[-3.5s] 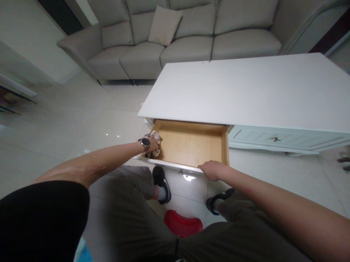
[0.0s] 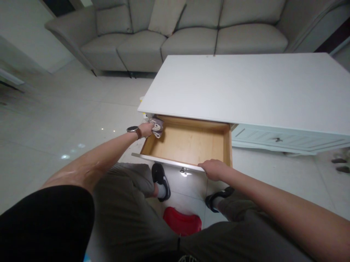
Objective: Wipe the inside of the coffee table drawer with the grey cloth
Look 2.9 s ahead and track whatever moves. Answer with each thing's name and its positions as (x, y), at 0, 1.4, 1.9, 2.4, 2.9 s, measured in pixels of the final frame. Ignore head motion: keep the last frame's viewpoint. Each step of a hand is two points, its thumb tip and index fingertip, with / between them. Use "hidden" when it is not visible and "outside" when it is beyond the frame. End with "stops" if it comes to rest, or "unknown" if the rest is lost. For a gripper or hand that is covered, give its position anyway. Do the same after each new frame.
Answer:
grey patterned cloth: hidden hidden (159, 126) (155, 142) (170, 140)

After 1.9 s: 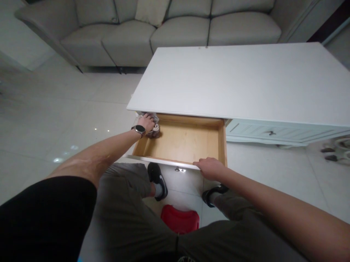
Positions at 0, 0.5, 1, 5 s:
grey patterned cloth: (151, 124) (148, 142) (163, 139) hidden
left hand: (153, 125)/(154, 127) (148, 147)/(149, 148) (159, 146)/(167, 138) unknown

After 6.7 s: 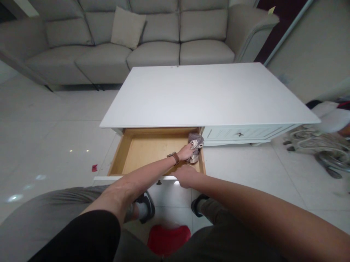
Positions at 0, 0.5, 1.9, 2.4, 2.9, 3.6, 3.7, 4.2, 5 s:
grey patterned cloth: (195, 146) (197, 157) (185, 142) (175, 143) (140, 143) (169, 142) (180, 143) (189, 146) (175, 161)
left hand: (196, 149)/(198, 147) (197, 163)/(197, 160) (191, 150)/(193, 138) (180, 149)/(181, 139) (140, 149)/(140, 140) (176, 151)/(173, 139) (186, 151)/(183, 139) (192, 148)/(191, 145) (169, 167)/(174, 160)

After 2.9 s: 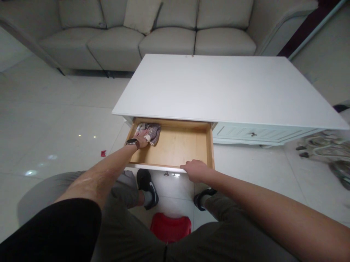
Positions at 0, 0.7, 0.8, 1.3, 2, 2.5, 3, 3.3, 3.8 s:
grey patterned cloth: (149, 134) (178, 136) (188, 138) (198, 141) (183, 155) (148, 154) (148, 149) (149, 142) (151, 130)
left hand: (148, 139)/(149, 131) (184, 145)/(181, 132) (194, 146)/(192, 134) (201, 143)/(200, 141) (176, 160)/(181, 154) (148, 156)/(147, 152) (149, 150)/(149, 148) (148, 143)/(148, 141) (150, 131)/(151, 131)

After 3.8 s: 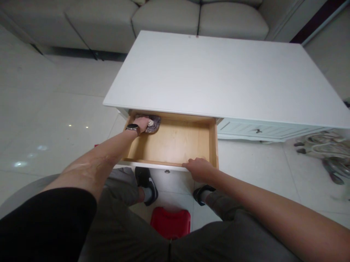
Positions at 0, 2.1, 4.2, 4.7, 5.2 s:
grey patterned cloth: (150, 124) (207, 155) hidden hidden (200, 132)
left hand: (149, 125)/(150, 125) (202, 159)/(203, 158) unknown
right hand: (193, 171)/(186, 169) (191, 171)/(179, 163) (192, 170)/(185, 168) (192, 171)/(184, 167) (189, 171)/(182, 167)

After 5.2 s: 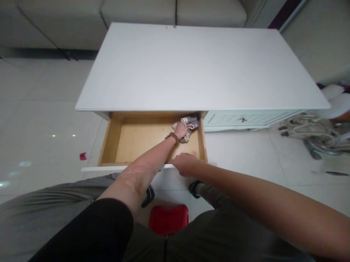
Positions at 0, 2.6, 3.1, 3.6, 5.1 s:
grey patterned cloth: (187, 127) hidden hidden (97, 134) (95, 136)
wooden drawer with white front: (153, 142) (157, 135) (154, 129) hidden (157, 127)
right hand: (179, 168)/(172, 165) (182, 141)/(179, 139) (176, 132)/(177, 127) unknown

